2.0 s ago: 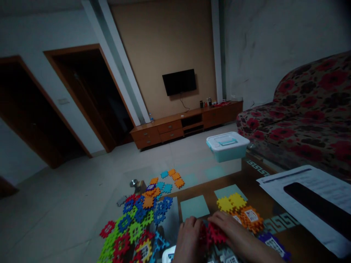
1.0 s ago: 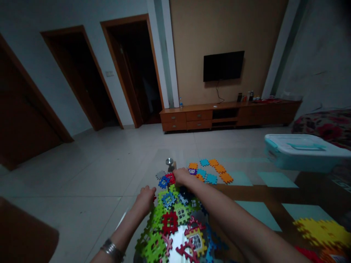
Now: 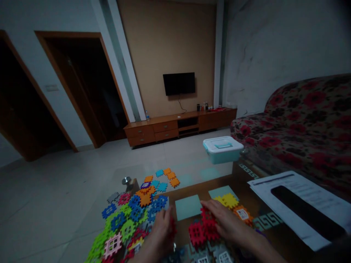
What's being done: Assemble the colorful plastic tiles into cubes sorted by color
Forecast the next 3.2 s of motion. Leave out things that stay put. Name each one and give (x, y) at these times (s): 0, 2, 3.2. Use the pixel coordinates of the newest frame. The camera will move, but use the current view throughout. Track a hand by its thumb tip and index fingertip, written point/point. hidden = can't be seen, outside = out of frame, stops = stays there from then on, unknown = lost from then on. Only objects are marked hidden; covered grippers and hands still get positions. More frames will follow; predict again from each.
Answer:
red plastic tile: (112, 245) hidden (210, 222)
red plastic tile: (124, 198) hidden (143, 190)
left hand: (168, 244)/(171, 208) (124, 205)/(130, 201) (138, 202)/(146, 187)
right hand: (219, 225)/(200, 204) outside/(111, 244) (223, 234)/(203, 212)

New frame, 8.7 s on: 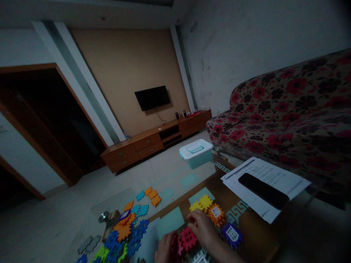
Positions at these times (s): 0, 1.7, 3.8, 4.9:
lime green plastic tile: hidden hidden (166, 221) (179, 226)
lime green plastic tile: hidden outside hidden (170, 232)
left hand: outside/(177, 233) outside unknown
right hand: (192, 226)/(187, 223) outside (169, 232)/(161, 217) (183, 225)/(176, 218)

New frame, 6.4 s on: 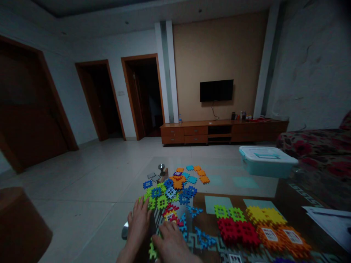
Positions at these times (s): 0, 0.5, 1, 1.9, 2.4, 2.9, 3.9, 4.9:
lime green plastic tile: (154, 250) (154, 252) (155, 253) (234, 201) (234, 207) (234, 209) hidden (231, 216)
lime green plastic tile: hidden (150, 211) (149, 211) (214, 204) (221, 206) (222, 209) (222, 212) (222, 212)
left hand: (146, 210)/(147, 200) (146, 220)/(149, 212) (146, 220)/(148, 216) (208, 210)/(211, 202) (218, 214)/(219, 205) (216, 216)/(220, 207) (198, 206)/(206, 195) (146, 209)/(143, 200)
right hand: outside/(154, 243) (157, 253)/(155, 243) (164, 261)/(154, 245) (236, 195)/(231, 192) (240, 200)/(233, 199) (237, 201)/(229, 198) (230, 203)/(220, 198) (154, 222)/(155, 216)

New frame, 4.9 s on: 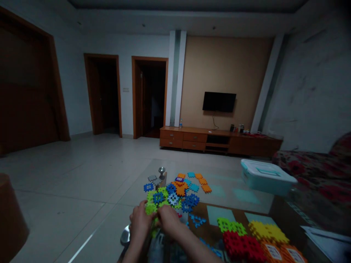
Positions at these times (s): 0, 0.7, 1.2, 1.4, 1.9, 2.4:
lime green plastic tile: (156, 221) (235, 215) (240, 221) (239, 223) stops
lime green plastic tile: (149, 210) (219, 213) (223, 216) (225, 218) stops
left hand: (149, 212)/(146, 202) (219, 222)/(220, 203) (222, 223)/(225, 208) (221, 225)/(225, 211) (223, 226)/(226, 212) (223, 228)/(225, 213)
right hand: (158, 228)/(158, 221) (240, 208)/(233, 207) (244, 214)/(236, 212) (243, 216)/(236, 213) (242, 218)/(233, 215) (241, 218)/(235, 216)

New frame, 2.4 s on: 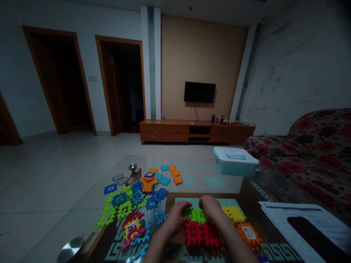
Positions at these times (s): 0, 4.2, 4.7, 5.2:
lime green plastic tile: hidden hidden (161, 207) (204, 206)

